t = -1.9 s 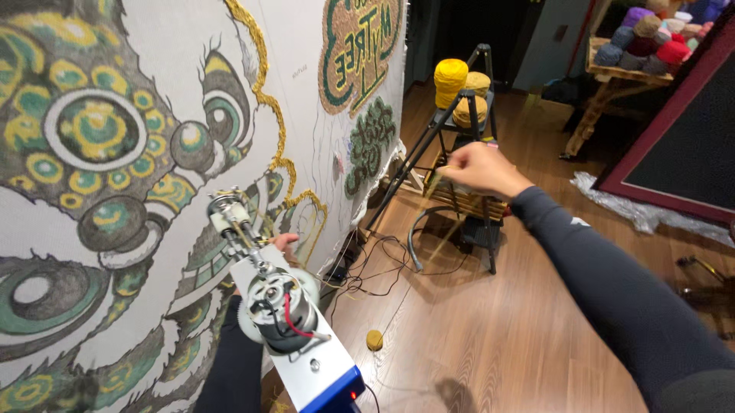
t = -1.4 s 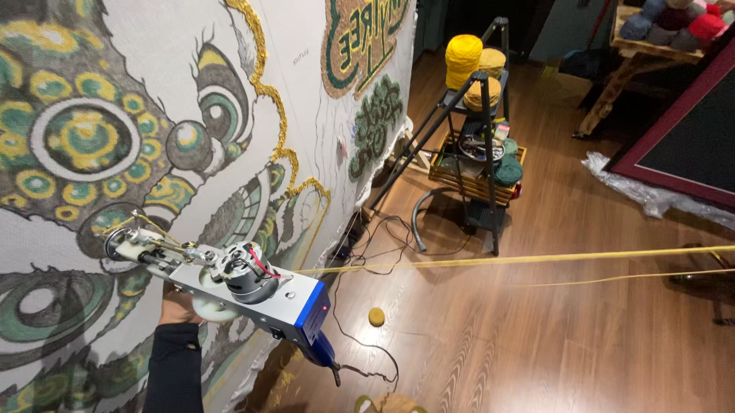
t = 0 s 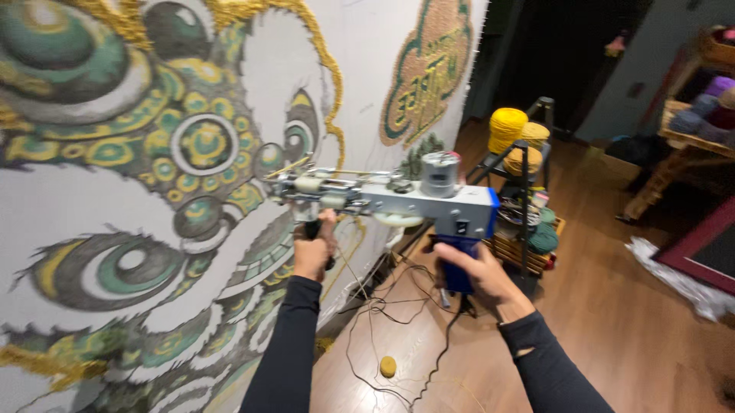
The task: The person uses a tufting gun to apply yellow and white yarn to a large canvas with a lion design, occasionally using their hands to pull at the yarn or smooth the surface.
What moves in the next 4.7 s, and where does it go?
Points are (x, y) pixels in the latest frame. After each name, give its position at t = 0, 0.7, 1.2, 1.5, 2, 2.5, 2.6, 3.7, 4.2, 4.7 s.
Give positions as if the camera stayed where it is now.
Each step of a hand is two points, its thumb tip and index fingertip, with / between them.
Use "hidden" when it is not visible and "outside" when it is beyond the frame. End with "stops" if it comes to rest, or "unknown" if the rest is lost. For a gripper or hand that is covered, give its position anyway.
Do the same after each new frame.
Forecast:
silver and blue tufting gun: (408, 209) (415, 208) (374, 191) (296, 155) (151, 116) (114, 122) (110, 120) (48, 148) (40, 130) (109, 118)
yellow yarn strand: (350, 270) (327, 286) (294, 292) (242, 288) (144, 289) (110, 299) (114, 296) (99, 274) (83, 267) (89, 287)
left hand: (332, 222)/(336, 222) (322, 228)/(328, 230) (279, 224)/(278, 218) (219, 206)/(210, 202) (63, 188)/(60, 181) (37, 198)/(35, 188) (35, 196)/(33, 187) outside outside (2, 175)/(45, 171)
right hand: (441, 252)/(436, 249) (453, 235)/(438, 244) (415, 218)/(403, 231) (328, 190)/(328, 208) (158, 166)/(183, 190) (95, 173)/(130, 196) (87, 174)/(125, 199) outside/(4, 253) outside (115, 189)/(113, 213)

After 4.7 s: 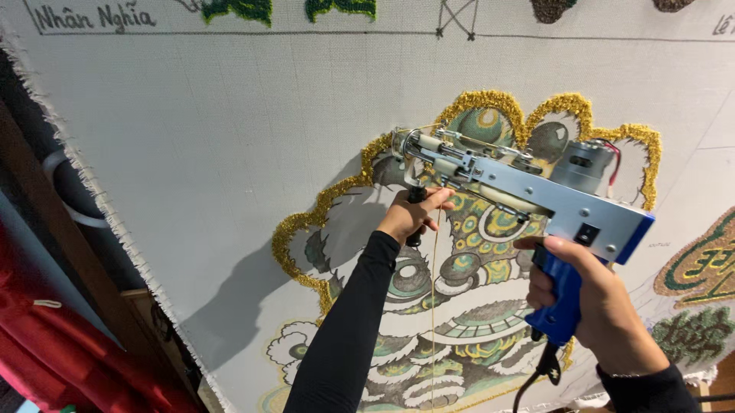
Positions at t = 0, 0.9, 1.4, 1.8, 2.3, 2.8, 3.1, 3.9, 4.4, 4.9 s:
silver and blue tufting gun: (537, 193) (527, 206) (500, 191) (483, 186) (490, 176) (536, 182) (552, 195) (521, 189) (486, 188) (489, 176)
yellow yarn strand: (434, 270) (429, 277) (422, 267) (417, 263) (423, 251) (443, 266) (443, 278) (431, 272) (418, 257) (414, 253)
left hand: (445, 192)/(449, 194) (440, 206)/(440, 205) (429, 199)/(426, 198) (414, 189)/(409, 187) (416, 179)/(411, 177) (440, 186)/(445, 186) (449, 204)/(450, 212) (441, 202)/(437, 199) (421, 188)/(417, 183) (420, 178)/(412, 172)
right hand: (552, 244)/(519, 249) (543, 255)/(509, 259) (500, 235)/(486, 243) (481, 224)/(473, 242) (486, 213)/(477, 231) (555, 227)/(516, 234) (577, 249)/(534, 253) (537, 238)/(507, 244) (485, 229)/(482, 238) (488, 216)/(483, 233)

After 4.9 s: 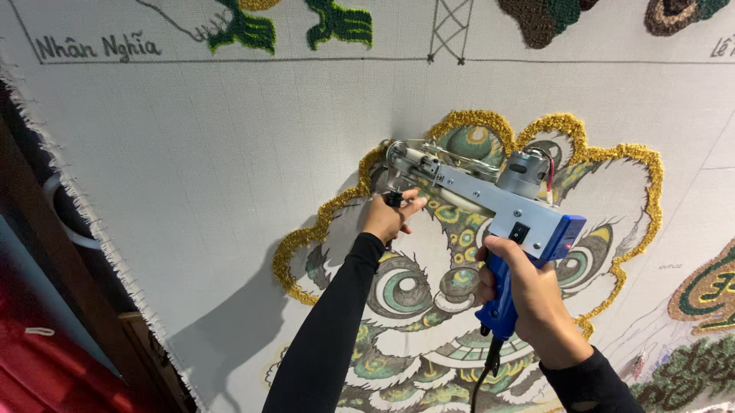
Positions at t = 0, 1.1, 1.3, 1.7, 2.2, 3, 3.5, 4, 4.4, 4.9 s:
silver and blue tufting gun: (491, 198) (558, 219) (546, 214) (539, 212) (503, 208) (496, 196) (531, 207) (555, 219) (541, 216) (505, 210)
yellow yarn strand: (417, 275) (446, 300) (446, 296) (437, 293) (427, 284) (425, 279) (431, 283) (440, 296) (437, 292) (423, 284)
left hand: (423, 200)/(415, 193) (454, 220)/(455, 219) (448, 218)/(447, 216) (451, 219)/(449, 215) (433, 213)/(430, 209) (422, 196)/(418, 192) (443, 204)/(446, 203) (451, 215)/(452, 216) (449, 215)/(445, 213) (436, 205)/(434, 203)
right hand: (489, 240)/(485, 257) (580, 276)/(540, 283) (567, 267)/(529, 277) (557, 262)/(523, 271) (504, 254)/(490, 263) (493, 236)/(483, 254) (545, 255)/(513, 264) (575, 273)/(532, 277) (560, 266)/(521, 273) (511, 254)/(496, 253)

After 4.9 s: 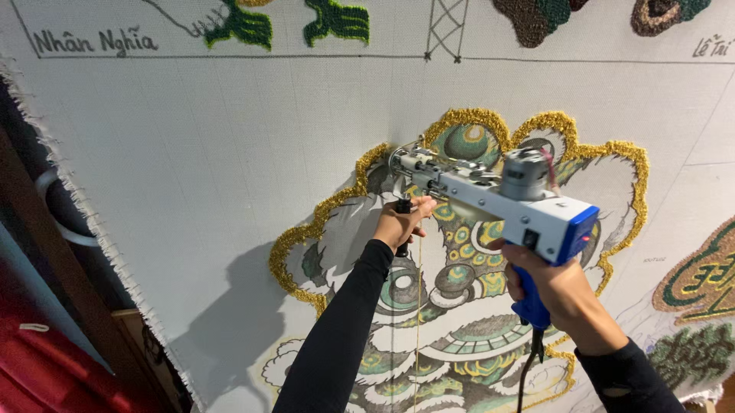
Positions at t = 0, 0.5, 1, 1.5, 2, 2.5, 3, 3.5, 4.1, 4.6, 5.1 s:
silver and blue tufting gun: (500, 206) (489, 195) (495, 190) (546, 211) (542, 222) (533, 216) (500, 207) (488, 199) (514, 199) (563, 217) (542, 220)
yellow yarn strand: (419, 281) (417, 273) (421, 268) (435, 286) (433, 294) (428, 292) (421, 280) (419, 267) (424, 270) (451, 291) (441, 292)
left hand: (431, 203)/(430, 200) (421, 197)/(420, 195) (425, 192)/(420, 187) (450, 208)/(451, 214) (448, 216)/(447, 220) (445, 215)/(441, 216) (429, 206)/(425, 207) (420, 196)/(418, 195) (434, 196)/(431, 194) (455, 215)/(454, 220) (450, 222)/(447, 219)
right hand: (507, 249)/(492, 248) (493, 235)/(489, 249) (498, 229)/(486, 243) (567, 266)/(525, 266) (564, 270)/(523, 277) (553, 264)/(516, 271) (506, 251)/(486, 260) (489, 235)/(480, 254) (522, 239)/(491, 250) (585, 269)/(539, 270) (566, 269)/(529, 274)

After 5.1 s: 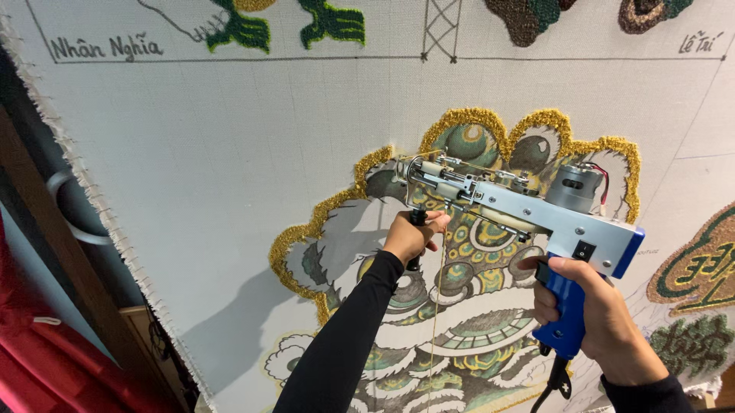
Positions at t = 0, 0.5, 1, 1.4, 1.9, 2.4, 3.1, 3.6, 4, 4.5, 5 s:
silver and blue tufting gun: (535, 215) (524, 207) (490, 193) (493, 188) (533, 198) (552, 212) (530, 206) (494, 191) (497, 183) (537, 191) (551, 208)
yellow yarn strand: (439, 287) (435, 279) (420, 270) (422, 260) (433, 271) (444, 287) (444, 283) (423, 265) (421, 259) (448, 266) (441, 289)
left hand: (447, 218)/(445, 215) (440, 213)/(437, 210) (424, 195)/(424, 194) (424, 187)/(423, 184) (447, 196)/(447, 196) (457, 210)/(453, 206) (446, 207)/(445, 209) (431, 193)/(430, 190) (431, 184)/(429, 181) (447, 198)/(451, 196) (458, 212)/(457, 215)
right hand: (557, 262)/(522, 267) (540, 250)/(511, 259) (494, 232)/(486, 248) (495, 228)/(488, 244) (551, 242)/(517, 247) (577, 262)/(533, 264) (547, 248)/(513, 256) (497, 229)/(493, 243) (501, 221)/(494, 237) (555, 237)/(519, 242) (574, 260)/(532, 265)

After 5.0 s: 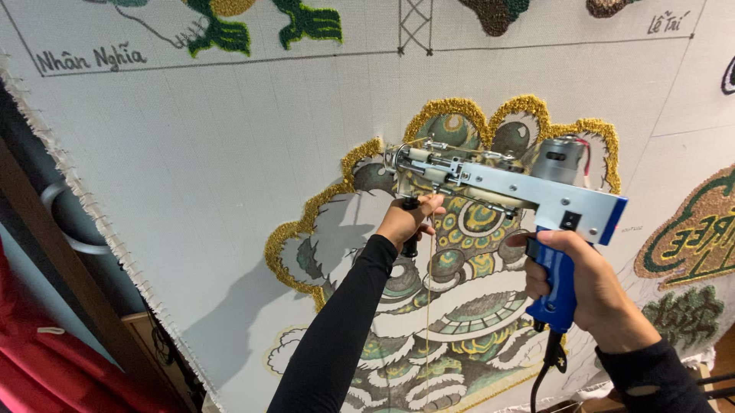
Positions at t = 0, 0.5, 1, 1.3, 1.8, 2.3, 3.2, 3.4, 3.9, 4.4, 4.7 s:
silver and blue tufting gun: (524, 189) (510, 184) (485, 185) (468, 179) (471, 168) (510, 179) (514, 188) (510, 186) (471, 176) (472, 169) (485, 173)
yellow yarn strand: (428, 275) (426, 272) (420, 268) (415, 258) (411, 244) (432, 258) (425, 269) (423, 266) (406, 250) (410, 244) (429, 248)
left hand: (439, 200)/(439, 203) (435, 197)/(433, 201) (424, 192)/(425, 194) (414, 182)/(415, 185) (411, 172)/(414, 175) (429, 184)/(437, 187) (437, 203)/(437, 206) (435, 201)/(434, 201) (418, 183)/(419, 180) (414, 174)/(412, 171) (424, 180)/(425, 177)
right hand: (545, 235)/(508, 244) (528, 227)/(496, 237) (493, 223)/(479, 227) (473, 215)/(472, 223) (473, 203)/(471, 216) (525, 219)/(498, 220) (533, 231)/(499, 237) (525, 226)/(495, 232) (477, 213)/(471, 220) (475, 206)/(473, 218) (494, 212)/(477, 215)

